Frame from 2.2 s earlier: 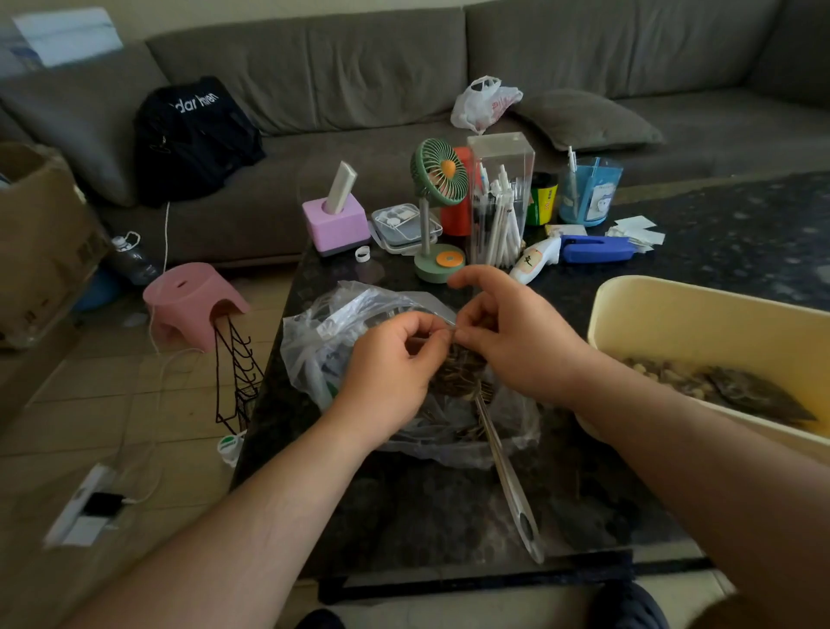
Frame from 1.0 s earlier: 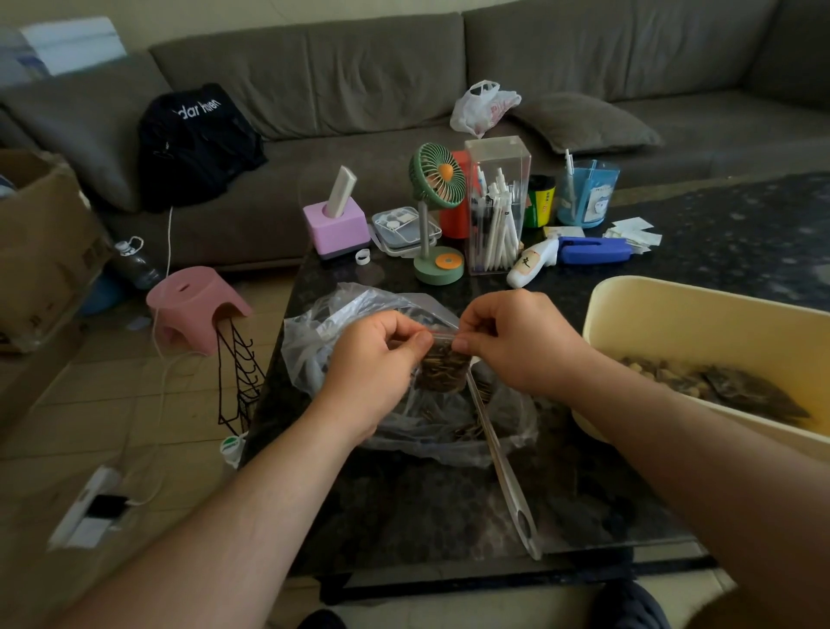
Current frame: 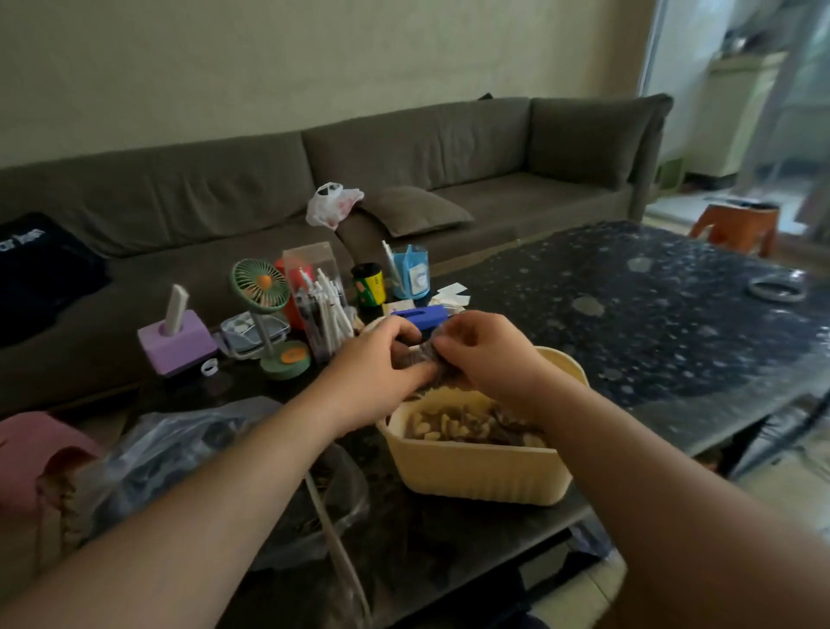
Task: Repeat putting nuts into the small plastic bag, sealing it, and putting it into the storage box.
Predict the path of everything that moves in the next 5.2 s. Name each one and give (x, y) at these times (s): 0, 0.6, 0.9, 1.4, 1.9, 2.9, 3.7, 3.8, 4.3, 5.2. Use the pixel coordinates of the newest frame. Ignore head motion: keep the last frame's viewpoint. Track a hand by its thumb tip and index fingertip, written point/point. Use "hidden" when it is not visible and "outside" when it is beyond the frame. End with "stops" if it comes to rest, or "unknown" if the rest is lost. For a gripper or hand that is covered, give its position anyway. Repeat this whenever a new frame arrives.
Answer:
small zip bag of nuts: (425, 362) (453, 407) (465, 416) (447, 401) stops
small zip bag of nuts: hidden hidden hidden hidden (415, 352) (258, 511) (245, 482) (242, 473) (249, 467) (248, 557)
long metal spoon: (331, 534) (331, 534) (331, 534) (331, 534) (331, 534) (331, 534) (331, 534) (331, 534) (331, 534) (326, 447)
left hand: (437, 361)/(427, 332) (447, 398)/(448, 391) (455, 436)/(456, 435) (444, 402)/(457, 411) (394, 340)/(409, 326) (246, 469)/(254, 464) (238, 472)/(229, 467) (229, 468)/(224, 454) (266, 474)/(255, 426) (275, 510)/(277, 508)
right hand: (430, 336)/(427, 337) (466, 403)/(463, 391) (466, 389)/(451, 362) (483, 392)/(467, 391) (439, 366)/(435, 362) (215, 500)/(261, 495) (248, 460)/(268, 468) (251, 452)/(270, 463) (264, 433)/(256, 451) (309, 441)/(299, 449)

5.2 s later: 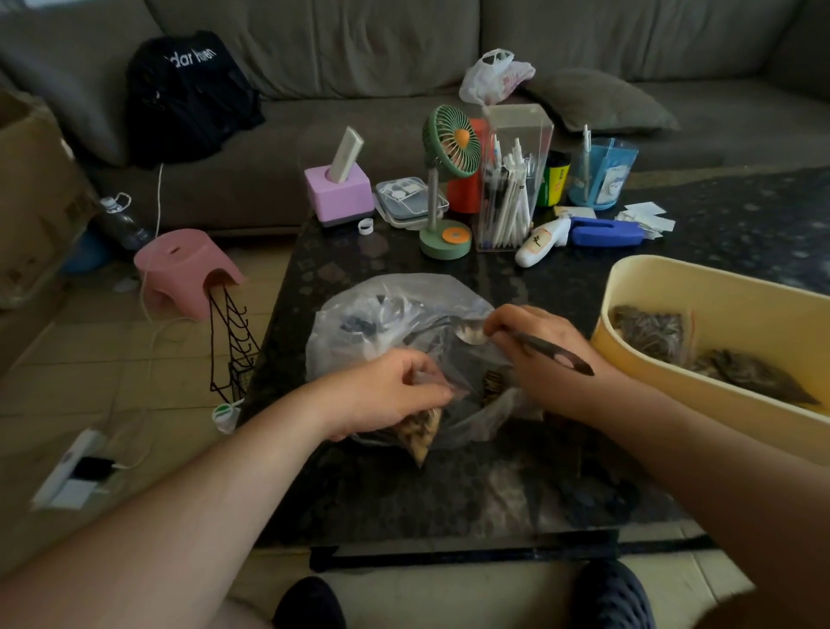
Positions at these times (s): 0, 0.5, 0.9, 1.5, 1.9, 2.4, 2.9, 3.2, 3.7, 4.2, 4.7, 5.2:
small zip bag of nuts: (421, 421) (451, 427) (449, 427) (457, 386) (439, 409) (427, 409) (394, 426) (400, 426) (416, 374) (412, 383) (424, 396) (450, 417)
long metal spoon: (521, 342) (515, 353) (545, 375) (585, 385) (591, 378) (594, 377) (603, 351) (597, 329) (516, 352) (536, 367) (549, 406) (552, 406)
large clear plastic bag: (412, 350) (412, 350) (412, 350) (448, 336) (435, 360) (432, 354) (427, 383) stops
left hand: (456, 388)/(452, 386) (465, 449)/(469, 423) (463, 443)/(467, 416) (471, 385)/(481, 374) (462, 424)/(471, 420) (449, 429)/(456, 416) (420, 461)/(433, 412) (414, 442)/(430, 407) (442, 376)/(424, 345) (438, 394)/(422, 366) (443, 416)/(430, 383) (483, 448)/(457, 392)
right hand: (494, 330)/(483, 335) (511, 358)/(490, 347) (538, 383)/(522, 376) (542, 390)/(528, 410) (545, 385)/(528, 401) (549, 379)/(532, 392) (551, 352)/(533, 366) (547, 333)/(524, 347) (473, 338)/(461, 339) (496, 357)/(485, 366) (522, 406)/(523, 420) (523, 412)/(535, 435)

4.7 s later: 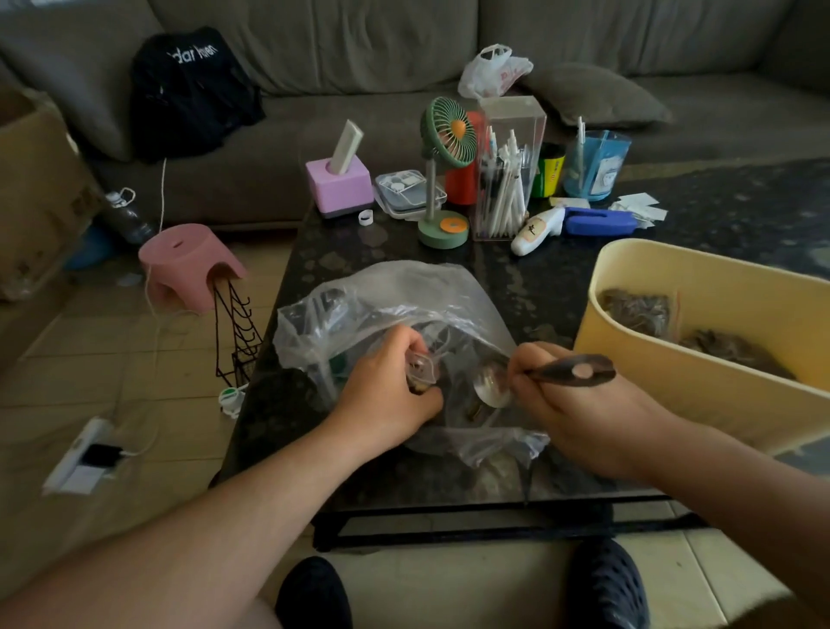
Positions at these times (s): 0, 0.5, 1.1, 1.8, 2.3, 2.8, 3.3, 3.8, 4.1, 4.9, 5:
small zip bag of nuts: (421, 372) (447, 392) (428, 365) (421, 402) (420, 383) (438, 392) (432, 368) (437, 370) (441, 368) (414, 377) (417, 375)
long metal spoon: (538, 375) (552, 376) (594, 359) (473, 396) (552, 375) (565, 379) (581, 376) (535, 356) (532, 353) (603, 340) (609, 350)
left hand: (440, 391)/(427, 359) (477, 421)/(453, 368) (463, 360)/(443, 347) (430, 428)/(434, 392) (450, 395)/(436, 376) (477, 412)/(450, 389) (451, 378)/(445, 365) (463, 374)/(447, 356) (453, 367)/(449, 362) (447, 396)/(415, 329) (452, 392)/(415, 331)
right hand: (512, 376)/(514, 390) (513, 380)/(525, 402) (533, 367)/(526, 393) (469, 385)/(476, 410) (499, 376)/(484, 400) (533, 373)/(535, 397) (537, 367)/(537, 387) (499, 355)/(491, 367) (500, 355)/(490, 370) (523, 323)/(506, 336) (505, 330)/(492, 343)

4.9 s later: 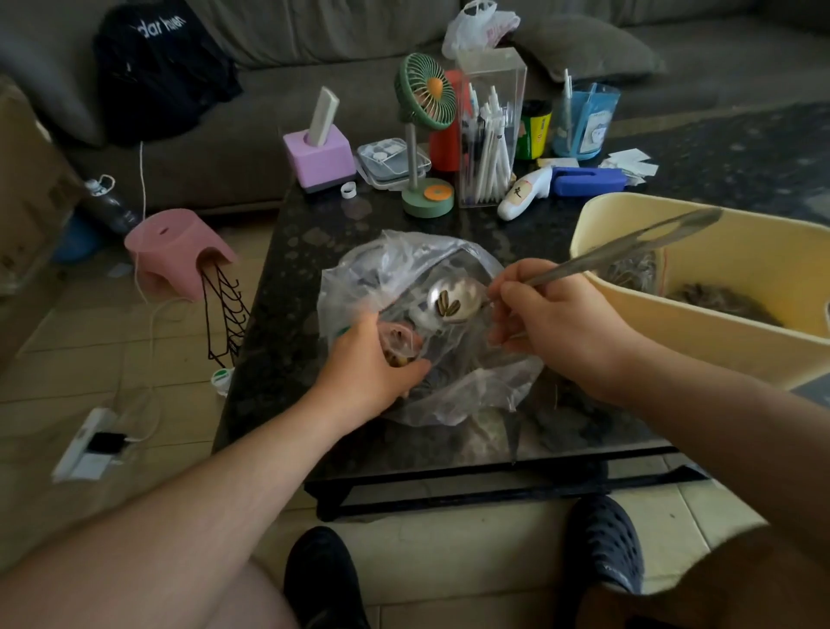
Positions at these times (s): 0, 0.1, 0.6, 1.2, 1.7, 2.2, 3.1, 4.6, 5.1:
small zip bag of nuts: (399, 346) (402, 344) (402, 342) (395, 331) (372, 309) (369, 315) (385, 327) (390, 328) (387, 335)
long metal spoon: (551, 275) (541, 279) (496, 373) (458, 341) (415, 369) stops
large clear plastic bag: (425, 324) (425, 324) (425, 324) (425, 324) (425, 324) (391, 292) (390, 311) stops
left hand: (433, 363)/(398, 298) (438, 359)/(398, 300) (441, 344)/(391, 297) (408, 332)/(394, 278) (381, 310)/(382, 265) (383, 314)/(369, 271) (402, 326)/(387, 287) (414, 347)/(405, 290) (409, 345)/(394, 288)
right hand: (504, 284)/(486, 298) (484, 291)/(471, 304) (456, 337)/(438, 328) (445, 324)/(428, 282) (491, 349)/(490, 354) (441, 377)/(448, 359) (465, 362)/(447, 360) (404, 310)/(401, 302) (416, 292)/(397, 294)

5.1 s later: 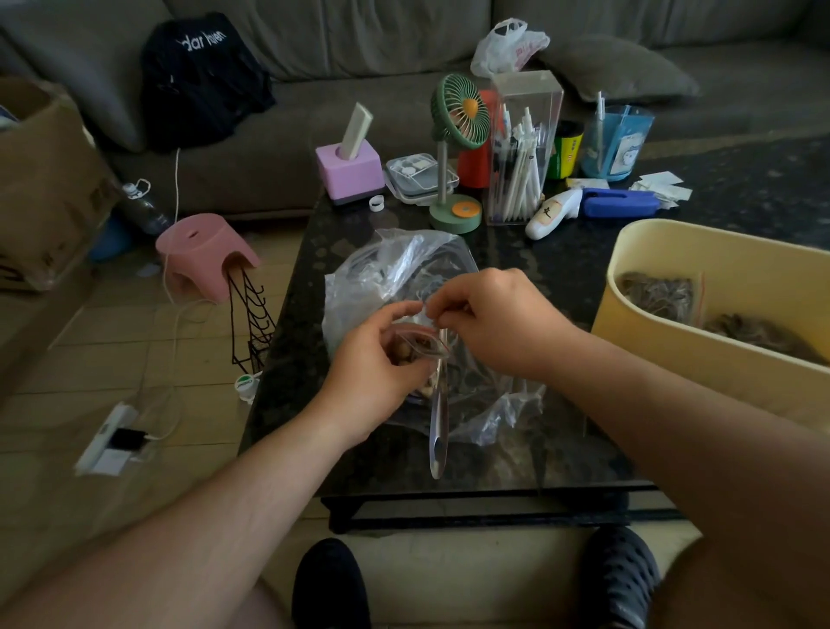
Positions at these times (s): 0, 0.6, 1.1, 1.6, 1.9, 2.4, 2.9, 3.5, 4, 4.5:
small zip bag of nuts: (415, 353) (452, 333) (474, 309) (475, 307) (465, 310) (458, 316) (462, 312) (465, 320) (473, 326) (509, 281)
left hand: (436, 364)/(424, 306) (435, 315)/(441, 304) (450, 301)/(451, 286) (446, 283)/(455, 277) (436, 281)/(446, 276) (431, 280)/(444, 279) (444, 285)/(452, 280) (454, 291)/(463, 286) (456, 301)/(467, 294) (513, 279)/(521, 272)
right hand: (446, 312)/(427, 312) (465, 307)/(454, 303) (492, 280)/(477, 276) (500, 267)/(500, 241) (496, 273)/(489, 280) (482, 281)/(475, 282) (479, 283)/(472, 281) (466, 295)/(466, 283) (479, 297)/(478, 297) (522, 252)/(524, 250)

